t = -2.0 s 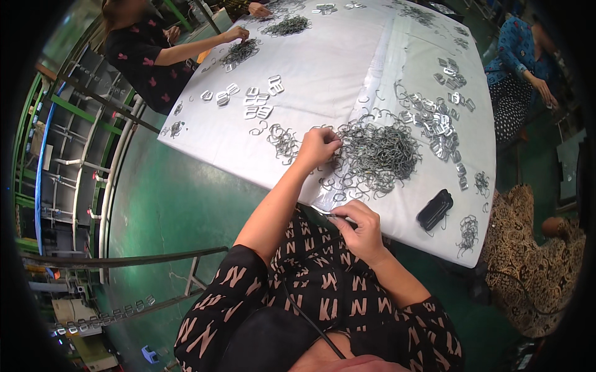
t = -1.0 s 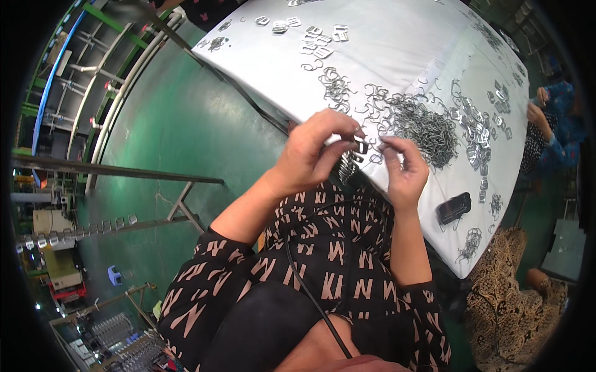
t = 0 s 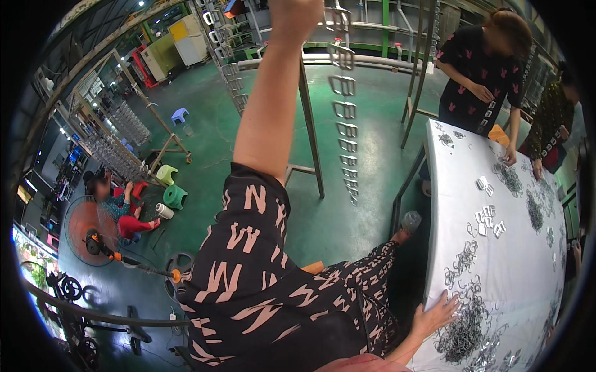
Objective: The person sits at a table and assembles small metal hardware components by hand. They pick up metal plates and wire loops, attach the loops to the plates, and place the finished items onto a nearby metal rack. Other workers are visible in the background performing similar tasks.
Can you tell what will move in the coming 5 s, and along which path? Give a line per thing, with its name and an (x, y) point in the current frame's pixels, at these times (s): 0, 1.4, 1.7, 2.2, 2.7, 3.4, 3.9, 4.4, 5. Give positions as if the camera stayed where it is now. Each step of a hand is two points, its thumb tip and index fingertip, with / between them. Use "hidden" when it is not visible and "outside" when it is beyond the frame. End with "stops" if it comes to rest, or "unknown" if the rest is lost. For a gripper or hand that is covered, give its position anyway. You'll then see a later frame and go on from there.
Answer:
long chain of metal buckles: (345, 116) (251, 81) (254, 81) (250, 86) (250, 86) (260, 98) (255, 92) (255, 96) (248, 97)
short chain of metal buckles and wire hooks: hidden hidden hidden hidden hidden (281, 151) (267, 146) (280, 154) (429, 238)
left hand: outside outside outside (222, 131)/(220, 130) (277, 149)/(273, 148) (279, 149)/(276, 149) (268, 143)/(263, 145) (278, 150)/(275, 151) (423, 239)/(425, 237)
right hand: (422, 309)/(449, 292) (427, 311)/(451, 293) (427, 312)/(451, 293) (426, 309)/(450, 292) (422, 311)/(447, 296) (417, 305)/(443, 293) (416, 302)/(441, 291) (419, 299)/(443, 291) (476, 231)/(484, 238)

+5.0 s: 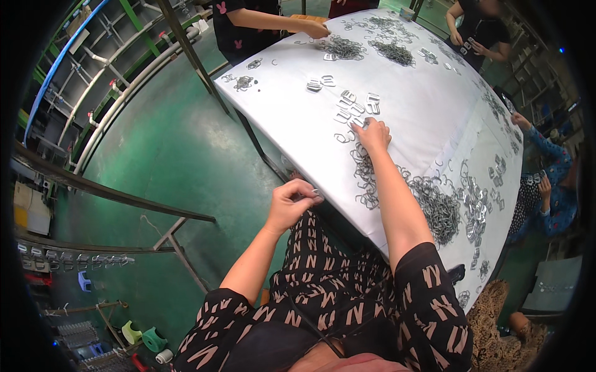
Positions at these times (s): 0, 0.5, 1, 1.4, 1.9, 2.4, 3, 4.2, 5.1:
short chain of metal buckles and wire hooks: (314, 193) (355, 167) (371, 161) (395, 145) (375, 135) (365, 128) (345, 113) (367, 122) (381, 109)
slotted metal buckle: (363, 124) (366, 148) (373, 157) (395, 136) (375, 125) (367, 122) (348, 108) (368, 124) (381, 110)
slotted metal buckle: hidden (371, 107) (371, 107) (371, 107) (371, 107) (371, 107) (370, 111) (373, 95) (390, 93)
left hand: (310, 199)/(310, 197) (354, 170)/(351, 167) (368, 180)/(364, 174) (334, 146)/(336, 146) (364, 127)/(361, 126) (364, 117)/(364, 117) (348, 100)/(348, 100) (373, 112)/(365, 99) (338, 131)/(337, 131)
right hand: (354, 127)/(368, 123) (366, 157)/(364, 142) (381, 164)/(377, 146) (401, 146)/(401, 126) (381, 133)/(386, 110) (368, 126)/(374, 105) (370, 111)/(380, 107) (379, 95)/(376, 90) (393, 96)/(398, 84)

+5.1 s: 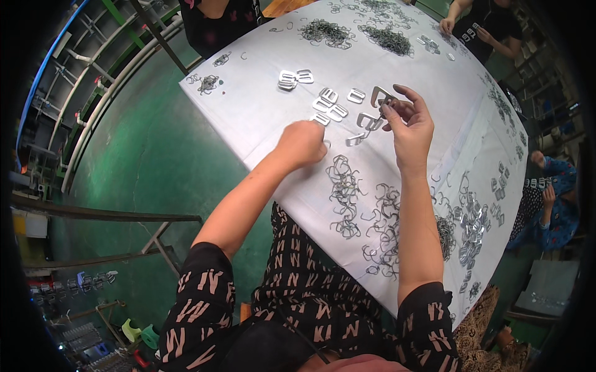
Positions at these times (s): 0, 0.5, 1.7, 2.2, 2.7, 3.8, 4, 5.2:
short chain of metal buckles and wire hooks: (369, 121) (343, 128) (358, 136) (423, 131) (410, 298) (345, 298) (341, 290) (338, 268)
slotted metal buckle: (368, 122) (344, 131) (357, 144) hidden hidden hidden hidden hidden
slotted metal buckle: (382, 99) (350, 105) (361, 119) hidden hidden hidden hidden hidden
slotted metal buckle: hidden hidden (363, 85) (441, 111) (434, 301) (347, 296) hidden hidden
left hand: (316, 142)/(315, 142) (342, 102)/(337, 98) (362, 115)/(355, 106) (343, 113)/(340, 86) (337, 125)/(341, 114) (385, 186)/(383, 187) (378, 181)/(376, 179) (333, 270)/(332, 267)
right hand: (384, 105)/(393, 88) (349, 112)/(360, 82) (373, 86)/(374, 85) (455, 119)/(455, 112) (433, 308)/(441, 299) (352, 304)/(355, 298) (349, 294)/(351, 288) (342, 202)/(348, 190)

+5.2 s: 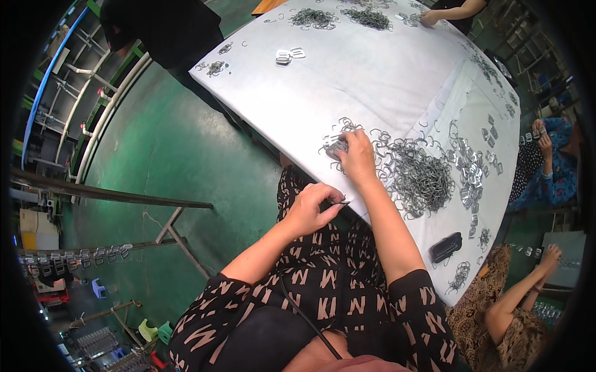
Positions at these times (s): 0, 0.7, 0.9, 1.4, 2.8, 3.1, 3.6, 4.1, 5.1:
short chain of metal buckles and wire hooks: (341, 203) (354, 209) (355, 211) (351, 221) (366, 217) (364, 220) (361, 215) (365, 211) (360, 211)
slotted metal buckle: (337, 149) (356, 202) (358, 206) (352, 217) hidden hidden hidden hidden hidden
slotted metal buckle: hidden hidden hidden hidden (376, 160) (376, 160) (386, 169) (370, 202) (366, 207)
left hand: (337, 206)/(335, 201) (343, 216)/(344, 209) (334, 142)/(327, 131) (350, 137)/(342, 129) (361, 218)/(361, 213) (357, 221)/(361, 215) (355, 214)/(357, 208) (359, 216)/(358, 211) (354, 201)/(351, 197)
right hand: (338, 148)/(342, 137) (364, 204)/(366, 202) (365, 212)/(369, 208) (358, 226)/(362, 221) (370, 219)/(371, 216) (380, 177)/(382, 165) (385, 173)/(390, 169) (371, 209)/(372, 200) (367, 213)/(374, 198)

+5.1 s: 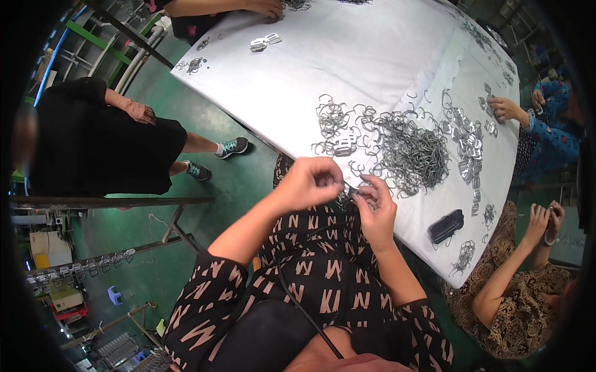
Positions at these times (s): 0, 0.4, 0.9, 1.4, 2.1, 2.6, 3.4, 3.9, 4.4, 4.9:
short chain of metal buckles and wire hooks: (346, 193) (345, 192) (341, 192) (352, 193) (354, 201) (358, 201) (361, 200) (350, 199) (344, 194) (358, 204)
slotted metal buckle: (343, 151) (343, 151) (348, 145) (357, 184) (360, 199) (363, 200) hidden hidden hidden hidden
slotted metal buckle: hidden hidden hidden (364, 162) (364, 162) (364, 162) (364, 162) (363, 163) (367, 155) (378, 178)
left hand: (338, 183)/(335, 180) (338, 197)/(335, 192) (334, 194)/(332, 190) (343, 200)/(342, 194) (339, 140)/(356, 130) (355, 131)/(357, 129) (355, 201)/(354, 197) (339, 201)/(343, 196) (335, 189)/(335, 188) (350, 204)/(351, 199)
right hand: (356, 195)/(362, 178) (358, 183)/(363, 168) (344, 153)/(350, 138) (358, 191)/(360, 164) (362, 208)/(367, 183) (362, 209)/(370, 185) (359, 207)/(373, 177) (365, 180)/(374, 159) (363, 160)/(368, 147) (383, 177)/(387, 163)

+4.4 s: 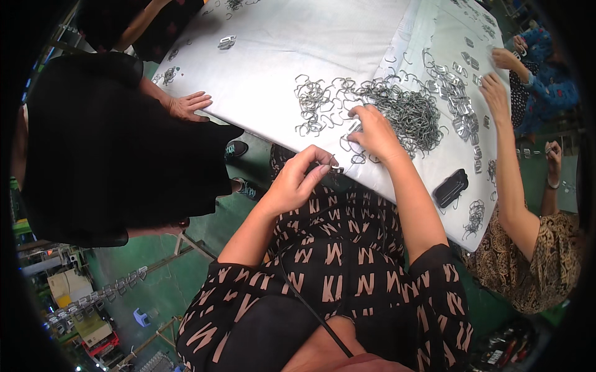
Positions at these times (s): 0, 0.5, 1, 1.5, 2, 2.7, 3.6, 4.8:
short chain of metal buckles and wire hooks: (336, 170) (353, 179) (357, 177) (350, 171) (350, 173) (355, 172) (335, 173) (327, 170)
slotted metal buckle: (355, 127) (367, 148) (354, 163) (349, 165) (351, 171) hidden hidden hidden
slotted metal buckle: hidden hidden hidden hidden (484, 83) (484, 83) hidden (482, 97)
left hand: (326, 168)/(326, 166) (344, 180)/(344, 175) (351, 184)/(349, 178) (343, 176)/(341, 173) (322, 121)/(322, 119) (347, 169)/(344, 164) (316, 169)/(318, 164) (317, 178)/(315, 172)
right hand: (352, 134)/(355, 119) (373, 147)/(376, 131) (362, 166)/(366, 157) (358, 175)/(363, 168) (359, 177)/(365, 173) (361, 165)/(366, 162) (416, 122)/(419, 121) (475, 87)/(482, 85)

